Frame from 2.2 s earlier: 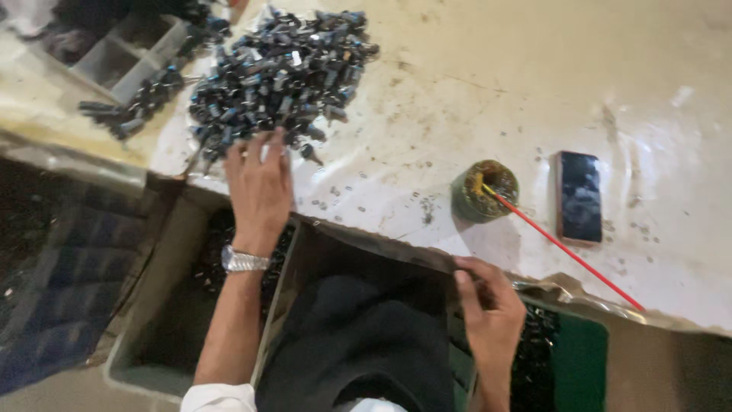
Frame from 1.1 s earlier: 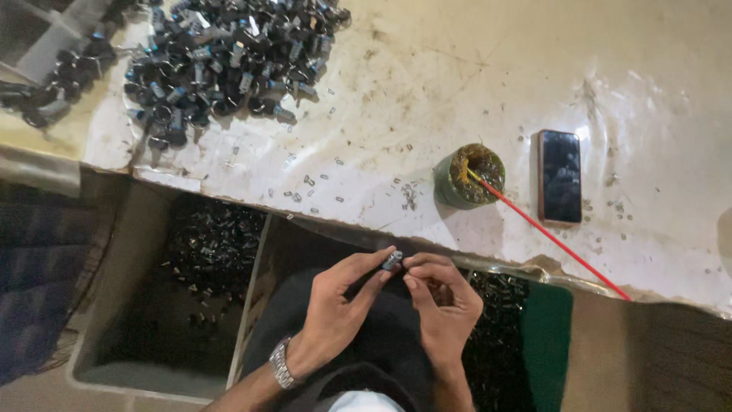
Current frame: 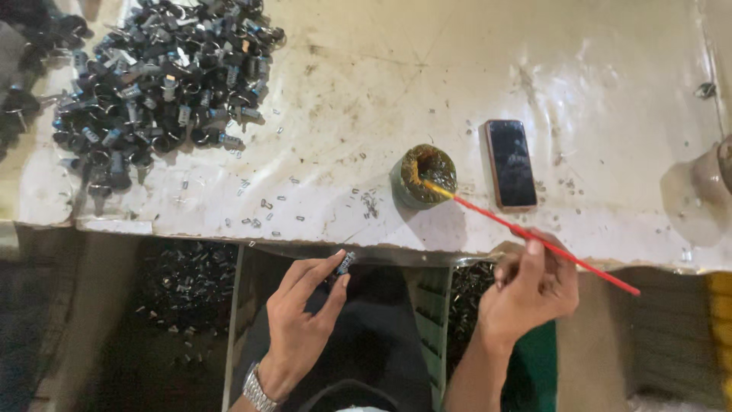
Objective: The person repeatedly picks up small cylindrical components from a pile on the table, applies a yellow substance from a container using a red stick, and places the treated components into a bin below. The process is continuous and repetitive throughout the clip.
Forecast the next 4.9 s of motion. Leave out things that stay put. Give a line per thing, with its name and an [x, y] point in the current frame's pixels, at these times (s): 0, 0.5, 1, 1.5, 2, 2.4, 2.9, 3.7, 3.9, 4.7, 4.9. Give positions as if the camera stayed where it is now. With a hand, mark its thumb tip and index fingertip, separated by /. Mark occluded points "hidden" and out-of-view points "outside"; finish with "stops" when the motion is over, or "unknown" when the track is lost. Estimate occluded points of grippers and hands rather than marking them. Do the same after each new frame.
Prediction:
red-handled brush: [530, 237] [443, 267] [499, 255] [450, 244] stops
small lock cylinder with key: hidden hidden hidden hidden [218, 172] [314, 241] [367, 256] [360, 254] [361, 256] [370, 260] [377, 255]
left hand: [345, 277]/[340, 250] [359, 278]/[353, 249] [338, 280]/[330, 251] [250, 198]/[246, 177] [233, 178]/[219, 162] [320, 249]/[310, 227] [368, 269]/[363, 244] [362, 269]/[355, 244] [364, 269]/[358, 243] [372, 277]/[366, 251] [375, 278]/[369, 253]
right hand: [531, 243]/[530, 236] [483, 267]/[481, 258] [525, 250]/[524, 249] [427, 236]/[428, 225] [373, 227]/[375, 205] [392, 209]/[392, 202] [397, 207]/[398, 202] [383, 233]/[385, 216] [395, 212]/[401, 204] [384, 240]/[387, 232] [387, 240]/[387, 232]

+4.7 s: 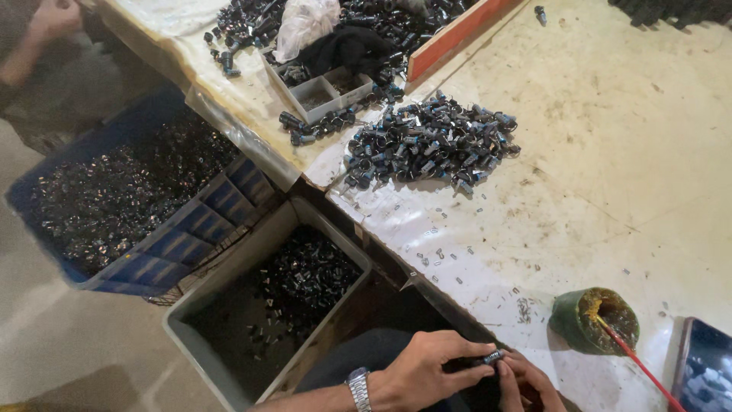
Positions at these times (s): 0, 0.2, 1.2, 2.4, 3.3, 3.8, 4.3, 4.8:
red-handled brush: [640, 365] [640, 365] [640, 365] [640, 365] outside outside outside outside
small lock cylinder with key: [492, 358] [492, 362] hidden [483, 375] [481, 351] [493, 349] [406, 292] hidden
left hand: [485, 375]/[491, 348] [487, 378]/[494, 351] [487, 382]/[502, 364] [473, 389]/[486, 360] [474, 365]/[482, 339] [484, 364]/[490, 336] [410, 307]/[411, 283] [555, 172]/[550, 142]
right hand: [502, 356]/[510, 351] [504, 358]/[509, 351] [503, 357]/[507, 354] [490, 386]/[502, 386] outside outside outside outside

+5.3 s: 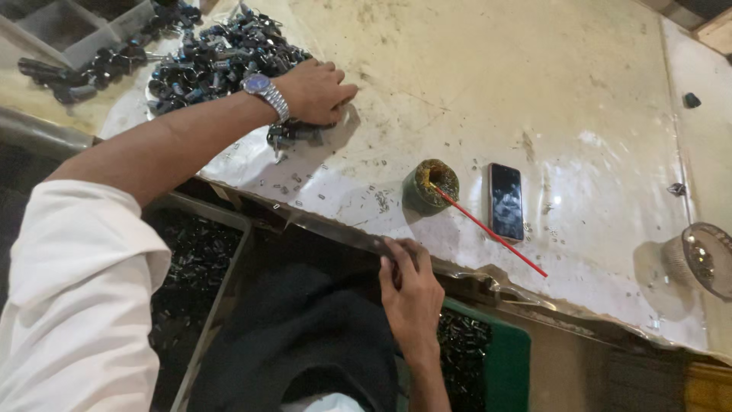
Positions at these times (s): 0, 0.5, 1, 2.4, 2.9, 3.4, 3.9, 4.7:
red-handled brush: [488, 230] [488, 230] [488, 230] [488, 230] [488, 230] [488, 230] [470, 263] [483, 262]
small lock cylinder with key: hidden hidden hidden [362, 258] [371, 277] [363, 263] [355, 242] [364, 248]
bunch of lock cylinders with keys: [295, 128] [286, 155] [290, 157] [277, 150] stops
left hand: [348, 114]/[350, 95] [325, 144]/[328, 122] [325, 147]/[319, 140] [348, 263]/[359, 245] [366, 291]/[369, 265] [358, 276]/[359, 250] [351, 257]/[348, 233] [356, 267]/[354, 242]
right hand: [385, 263]/[390, 243] [365, 237]/[374, 211] [381, 275]/[387, 269] [370, 281]/[374, 274] [382, 280]/[389, 275] [440, 259]/[447, 252] [489, 278]/[485, 268] [492, 273]/[489, 270]

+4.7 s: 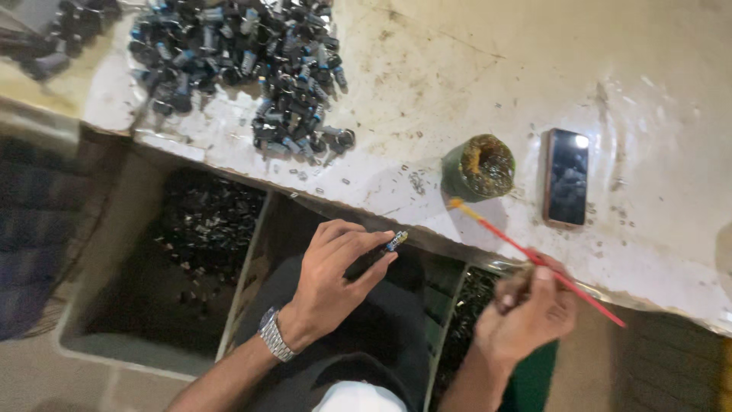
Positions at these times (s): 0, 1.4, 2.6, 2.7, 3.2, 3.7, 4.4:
red-handled brush: [538, 262] [540, 228] [540, 228] [540, 228] [540, 228] [540, 228] [487, 267]
small lock cylinder with key: hidden [393, 234] [396, 261] [396, 262] [401, 266] [403, 268] [386, 236]
left hand: [385, 261]/[384, 236] [382, 244]/[394, 228] [390, 278]/[390, 253] [389, 279]/[389, 257] [391, 283]/[396, 257] [391, 285]/[399, 258] [378, 254]/[378, 227]
right hand: [544, 267]/[540, 263] [427, 258]/[432, 259] [405, 265]/[412, 256] [407, 264]/[412, 255] [409, 269]/[417, 260] [428, 259]/[437, 253] [516, 283]/[508, 271]

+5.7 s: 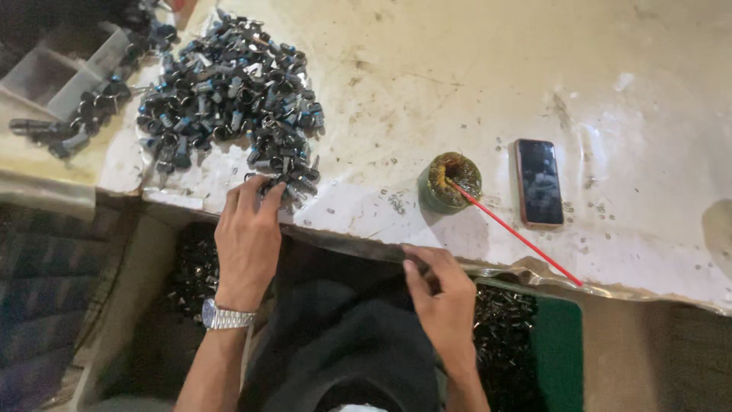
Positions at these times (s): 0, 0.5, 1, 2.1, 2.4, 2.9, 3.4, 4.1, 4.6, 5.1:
red-handled brush: [512, 231] [512, 231] [512, 231] [519, 235] [491, 262] [505, 273] [545, 245] [519, 233] stops
small lock cylinder with key: hidden [277, 189] [377, 267] [385, 281] [381, 261] [378, 256] [269, 251] hidden hidden hidden
small lock cylinder with key: hidden hidden hidden hidden hidden hidden hidden [285, 223] [380, 270] [385, 278]
left hand: [268, 207]/[279, 181] [277, 196]/[275, 180] [373, 284]/[370, 258] [386, 296]/[382, 269] [382, 276]/[375, 249] [383, 271]/[375, 247] [276, 258]/[267, 239] [278, 227]/[285, 210] [380, 286]/[377, 261] [381, 296]/[377, 270]
right hand: [411, 264]/[412, 250] [376, 250]/[384, 223] [395, 288]/[400, 280] [526, 238]/[524, 228] [527, 272]/[514, 265] [534, 288]/[525, 277] [551, 244]/[542, 241] [368, 234]/[379, 205] [405, 280]/[404, 270] [396, 283]/[402, 274]

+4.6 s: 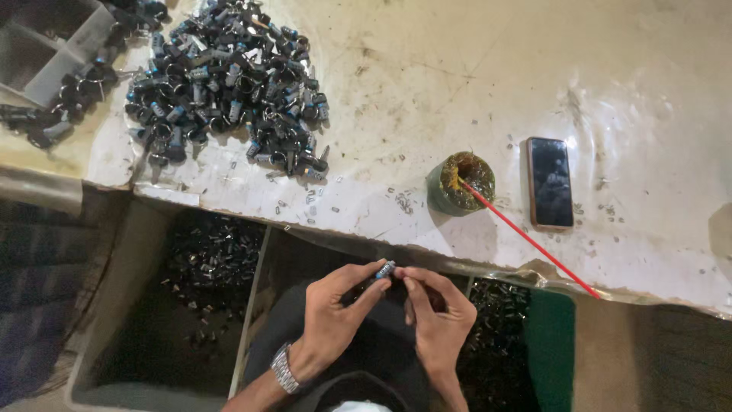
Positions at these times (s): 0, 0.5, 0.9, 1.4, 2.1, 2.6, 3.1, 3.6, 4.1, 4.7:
red-handled brush: [528, 238] [528, 238] [519, 241] [486, 281] [535, 240] [535, 240] [535, 240] [535, 240] [535, 240] [529, 247]
small lock cylinder with key: [384, 271] [390, 281] [384, 274] [389, 256] hidden hidden hidden hidden hidden hidden
small lock cylinder with key: hidden hidden hidden hidden hidden [322, 194] [379, 272] [392, 282] [392, 282] [389, 270]
left hand: [383, 288]/[380, 262] [386, 299]/[383, 274] [375, 291]/[379, 260] [386, 276]/[382, 248] [285, 256]/[282, 233] [318, 204]/[318, 184] [369, 269]/[386, 272] [379, 280]/[396, 295] [383, 288]/[394, 282] [384, 285]/[385, 259]
right hand: [408, 281]/[408, 270] [400, 285]/[407, 277] [509, 241]/[517, 226] [515, 296]/[507, 281] [492, 237]/[492, 228] [371, 227]/[387, 195] [406, 277]/[411, 269] [403, 282]/[412, 277] [400, 286]/[411, 273] [514, 236]/[518, 228]

